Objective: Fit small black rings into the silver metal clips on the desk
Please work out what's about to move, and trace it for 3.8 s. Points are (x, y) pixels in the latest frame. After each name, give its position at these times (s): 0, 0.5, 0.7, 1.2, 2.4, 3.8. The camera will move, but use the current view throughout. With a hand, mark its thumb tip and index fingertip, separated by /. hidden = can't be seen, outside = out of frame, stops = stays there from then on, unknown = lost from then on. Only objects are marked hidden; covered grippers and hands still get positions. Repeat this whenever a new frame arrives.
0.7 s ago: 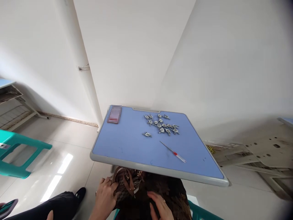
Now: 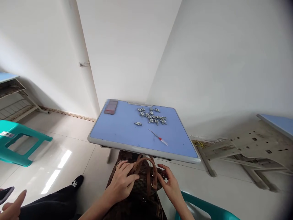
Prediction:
brown checkered handbag: (144, 182) (139, 188) (137, 194) (138, 194) (139, 198) (140, 197)
left hand: (131, 176)/(139, 177) (132, 191)/(139, 185) (132, 188)/(138, 179) (131, 197)/(135, 194) (130, 205)/(134, 200) (133, 205)/(134, 204)
right hand: (158, 171)/(157, 166) (149, 175)/(148, 166) (146, 186)/(144, 183) (149, 178)/(143, 174) (141, 188)/(132, 177) (142, 187)/(136, 184)

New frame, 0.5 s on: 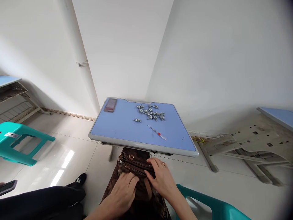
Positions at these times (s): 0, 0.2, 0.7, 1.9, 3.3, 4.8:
brown checkered handbag: (138, 180) (137, 186) (138, 186) (139, 190) (141, 189) (141, 181)
left hand: (132, 183)/(139, 178) (132, 181)/(138, 173) (131, 189)/(135, 187) (130, 196)/(135, 192) (134, 196)/(134, 195) (139, 193)/(139, 193)
right hand: (149, 168)/(148, 160) (145, 178)/(143, 176) (149, 171)/(142, 168) (141, 182)/(133, 172) (142, 181)/(137, 178) unknown

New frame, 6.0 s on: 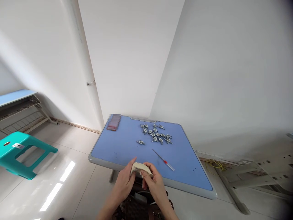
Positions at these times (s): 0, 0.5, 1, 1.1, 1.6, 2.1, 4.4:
cream cloth glasses pouch: (141, 169) (134, 178) (141, 170) (142, 171) (133, 171) (136, 181) hidden
metal-framed eyeglasses: hidden hidden hidden hidden (142, 163) (140, 171) (150, 180)
left hand: (135, 171)/(136, 160) (135, 164)/(140, 171) (140, 168)/(137, 154) (142, 168)/(141, 158) (125, 153)/(129, 153) (135, 178)/(138, 175) (119, 163)/(124, 173)
right hand: (142, 168)/(143, 165) (141, 162)/(142, 159) (136, 167)/(136, 164) (137, 167)/(137, 163) (141, 163)/(137, 159) (146, 171)/(142, 163) unknown

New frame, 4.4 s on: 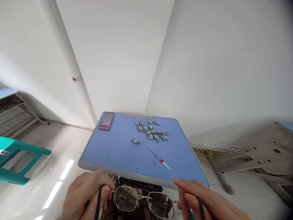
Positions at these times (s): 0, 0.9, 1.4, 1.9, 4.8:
brown checkered handbag: (140, 203) (140, 203) (140, 203) (138, 212) hidden

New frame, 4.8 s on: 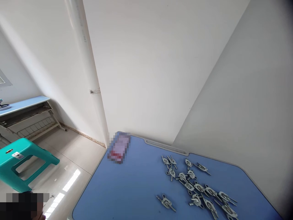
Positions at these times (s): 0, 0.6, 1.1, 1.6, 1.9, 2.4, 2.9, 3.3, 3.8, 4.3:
small screwdriver with red and clear handle: outside outside outside outside (193, 202) (205, 198) (194, 211) (190, 210) (185, 205) (188, 208)
silver metal clip: (166, 202) (166, 202) (163, 204) (165, 207) (168, 211) (165, 204) stops

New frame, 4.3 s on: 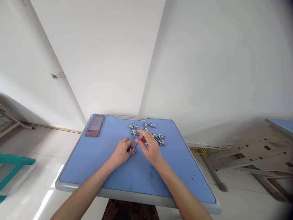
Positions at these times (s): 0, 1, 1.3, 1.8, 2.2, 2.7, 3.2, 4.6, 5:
small screwdriver with red and clear handle: (138, 141) (140, 141) (141, 140) (141, 139) (141, 139) (142, 140) (144, 140) (138, 143) (140, 144)
right hand: (139, 140)/(136, 131) (141, 139)/(140, 128) (141, 138)/(138, 128) (141, 139)/(138, 129) (141, 139)/(139, 130) (143, 139)/(139, 128) (146, 139)/(147, 129) (139, 145)/(139, 135) (142, 144)/(140, 137)

